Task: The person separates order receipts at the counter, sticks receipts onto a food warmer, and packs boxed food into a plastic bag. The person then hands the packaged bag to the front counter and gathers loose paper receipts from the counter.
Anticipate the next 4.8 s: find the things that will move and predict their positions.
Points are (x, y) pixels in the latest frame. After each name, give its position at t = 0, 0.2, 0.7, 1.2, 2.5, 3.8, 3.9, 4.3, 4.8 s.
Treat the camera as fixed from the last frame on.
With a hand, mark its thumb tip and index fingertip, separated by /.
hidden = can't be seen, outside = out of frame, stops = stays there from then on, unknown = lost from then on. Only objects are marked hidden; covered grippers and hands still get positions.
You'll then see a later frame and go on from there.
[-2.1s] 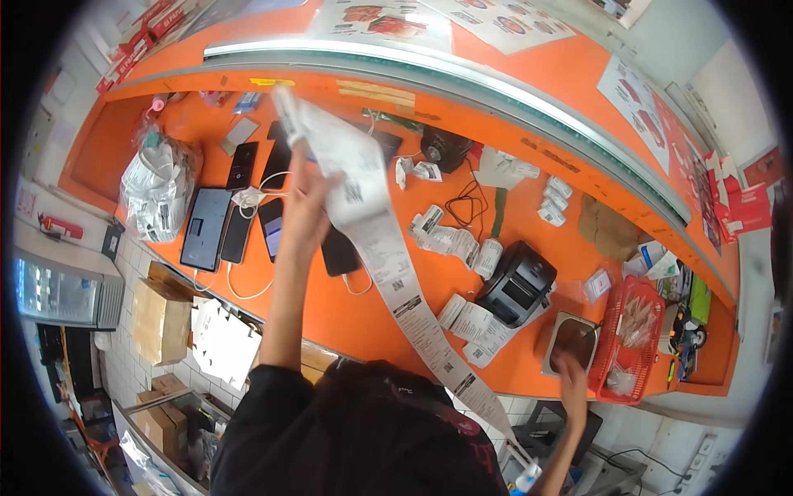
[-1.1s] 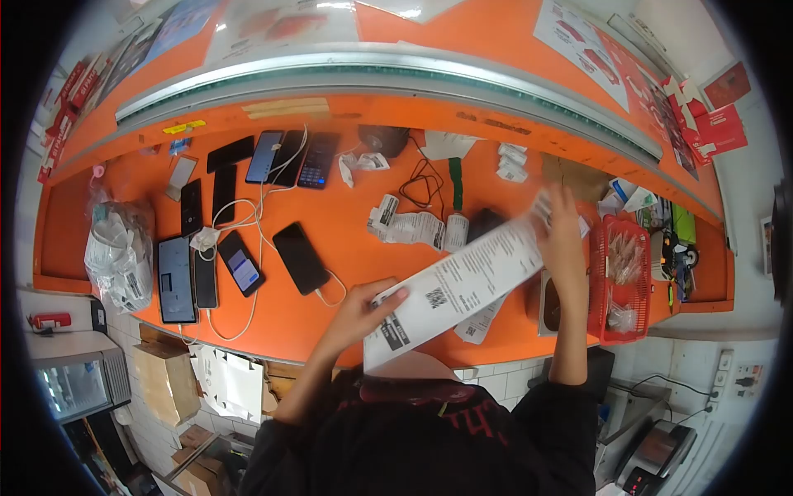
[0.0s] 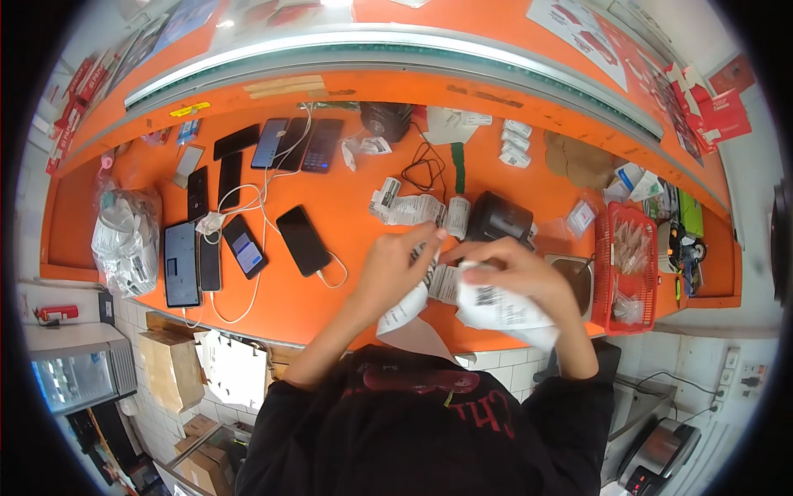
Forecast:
long strip of white order receipts: (413, 295) (421, 297) (515, 276) (433, 310) (379, 280) (444, 326) (433, 326) (394, 314) (469, 272)
small curled white receipt: hidden hidden hidden hidden (485, 176) (495, 133) stops
left hand: (440, 233)/(430, 241) (447, 242)/(440, 249) (446, 308)/(451, 303) (450, 284)/(447, 283) (367, 226)/(370, 239) (463, 291)/(451, 291) (448, 291)/(442, 292) (411, 258)/(412, 280) (437, 292)/(431, 271)
right hand: (468, 276)/(455, 269) (484, 259)/(478, 256) (601, 223)/(601, 226) (500, 296)/(497, 286) (497, 202)/(505, 196) (484, 324)/(481, 312) (466, 325)/(465, 316) (462, 347)/(465, 338) (542, 214)/(543, 211)

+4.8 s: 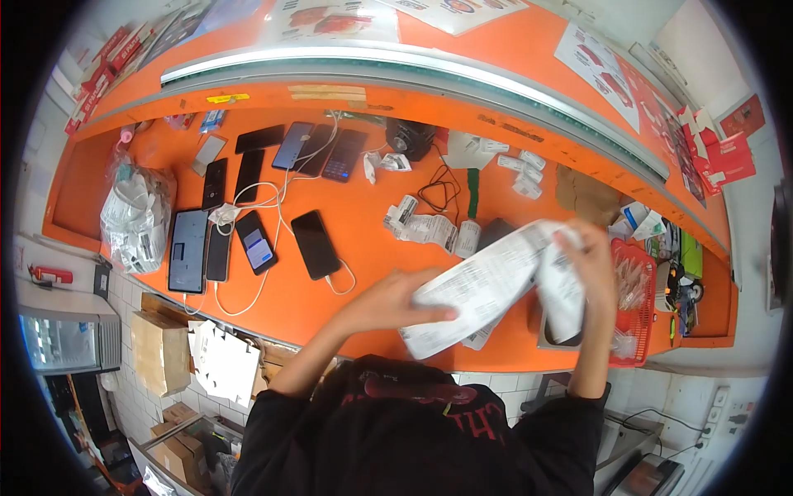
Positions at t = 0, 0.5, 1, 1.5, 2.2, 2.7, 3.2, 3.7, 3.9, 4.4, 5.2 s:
long strip of white order receipts: (481, 288) (431, 325) (399, 337) (331, 294) (451, 268) (410, 332) (374, 385) (342, 492) outside outside outside
left hand: (452, 303)/(446, 284) (451, 297)/(446, 295) (405, 308)/(401, 306) (332, 240)/(336, 257) (391, 317)/(397, 292) (430, 301)/(429, 295) (366, 330)/(380, 342) (317, 493)/(308, 487) outside outside unknown
right hand: (552, 241)/(553, 239) (509, 316)/(501, 295) (416, 324)/(406, 310) (463, 252)/(466, 237) (551, 208)/(546, 192) (483, 316)/(474, 273) (457, 353)/(455, 351) (341, 453)/(315, 451) outside outside outside

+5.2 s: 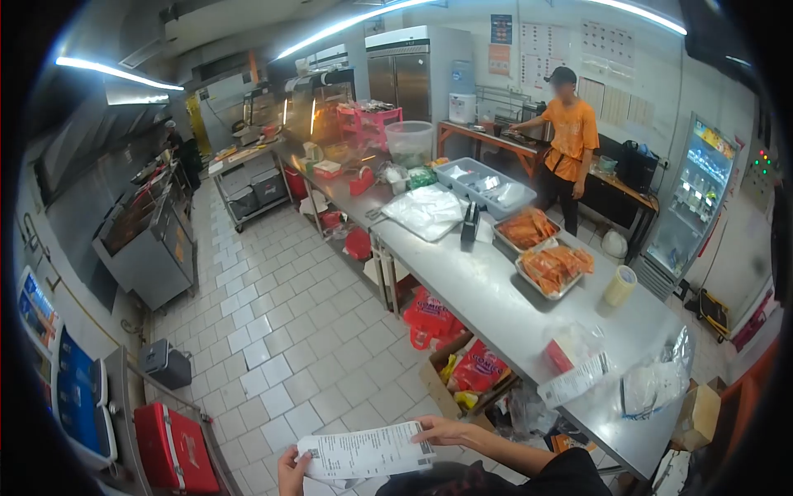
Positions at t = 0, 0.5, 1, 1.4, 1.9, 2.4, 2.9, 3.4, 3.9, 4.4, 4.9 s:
long strip of white order receipts: (365, 451) (333, 292) (299, 238) (296, 219) (276, 223) (297, 209) (303, 190) (307, 183) (319, 166) stops
left hand: (311, 453)/(309, 449) (295, 288)/(291, 285) (272, 234)/(270, 233) (275, 207)/(280, 206) (283, 221)/(293, 223) (299, 202)/(301, 208) (301, 184)/(302, 188) (307, 178)/(308, 181) (321, 164)/(322, 167) (326, 161)/(333, 167) (322, 155)/(326, 159)
right hand: (413, 443)/(396, 436) (372, 291)/(373, 288) (327, 235)/(327, 236) (325, 222)/(325, 219) (291, 214)/(289, 210) (312, 194)/(319, 187) (447, 141)/(453, 130) (456, 137)/(465, 128) (320, 162)/(327, 165) (320, 170)/(322, 173) (318, 172)/(320, 176)

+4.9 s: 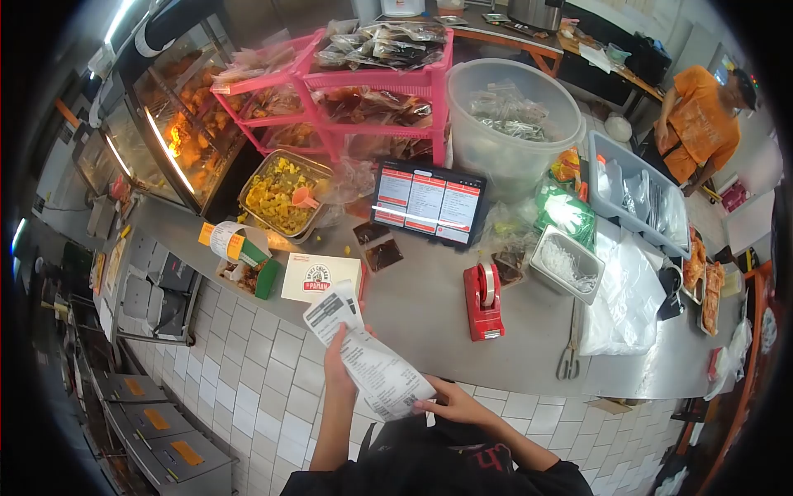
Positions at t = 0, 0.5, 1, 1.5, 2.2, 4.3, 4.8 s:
long strip of white order receipts: (369, 356) (370, 355) (365, 376) (360, 376) (349, 377) hidden hidden
left hand: (341, 325)/(355, 318) (349, 334)/(357, 323) (343, 353)/(355, 340) (313, 348)/(335, 330) (296, 340)/(283, 312) unknown
right hand: (417, 406)/(413, 392) (415, 397)/(416, 375) (406, 406)/(407, 396) (405, 406)/(402, 394) (402, 403)/(395, 388) unknown

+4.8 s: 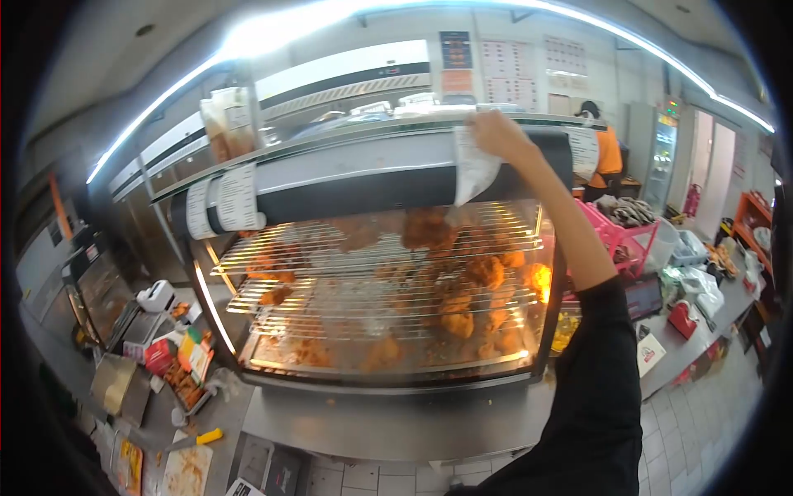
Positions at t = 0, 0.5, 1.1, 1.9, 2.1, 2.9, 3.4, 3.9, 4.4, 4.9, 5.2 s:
long strip of white order receipts: hidden (349, 424) (267, 417) (298, 400) (283, 392) (258, 366) (296, 346) (277, 388) (254, 415) (271, 409) (254, 428)
white order receipt: (475, 164) (567, 160) (550, 157) (550, 157) (550, 157) (550, 157) (550, 157) hidden hidden hidden hidden
short white order receipt: (239, 198) (239, 198) (244, 203) (272, 193) (258, 204) (244, 325) (334, 349) (550, 157) (563, 155) (465, 165) (465, 165)
left hand: outside/(271, 495) (323, 407)/(338, 397) (243, 401)/(260, 395) (272, 377)/(289, 371) (259, 373)/(274, 366) (234, 348)/(251, 337) (320, 352)/(316, 342) (256, 372)/(269, 364) (231, 401)/(241, 395) (259, 393)/(266, 391) (243, 416)/(252, 414)
right hand: (476, 125)/(473, 126) (551, 122)/(549, 120) (238, 180)/(241, 179) (248, 176)/(257, 173) (247, 183)/(245, 173) (259, 339)/(253, 327) (325, 318)/(306, 306) (520, 105)/(518, 100) (532, 111)/(519, 106) (225, 202)/(225, 187) (191, 188)/(198, 182)

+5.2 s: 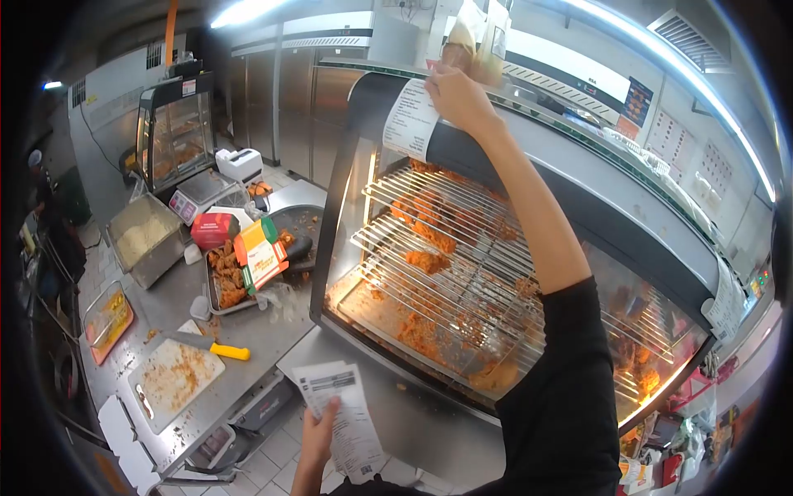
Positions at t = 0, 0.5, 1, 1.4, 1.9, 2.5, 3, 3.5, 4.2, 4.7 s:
long strip of white order receipts: (342, 418) (357, 411) (475, 400) (512, 363) (513, 393) (485, 394) (453, 421) (448, 403) (463, 392) (476, 389)
white order receipt with QR code: (413, 119) (586, 198) (700, 278) (707, 294) stops
white order receipt with black header: hidden hidden hidden (544, 389) (667, 248) (674, 249) hidden hidden (673, 272) (673, 272)
white order receipt with black header: hidden hidden hidden hidden hidden hidden (484, 384) (626, 227) (651, 218) (652, 243)
left hand: (336, 400)/(343, 396) (347, 389)/(332, 387) (482, 380)/(478, 372) (538, 384)/(532, 371) (525, 367)/(530, 355) (502, 385)/(492, 364) (475, 400)/(446, 353) (450, 375)/(464, 366) (459, 367)/(486, 364) (474, 395)/(484, 376)
right hand: (427, 83)/(433, 82) (611, 157)/(613, 159) (704, 235)/(703, 229) (586, 355)/(586, 337) (682, 203)/(680, 197) (680, 207)/(676, 193) (504, 387)/(500, 367) (645, 177)/(644, 157) (669, 193)/(656, 184) (501, 363)/(498, 338)

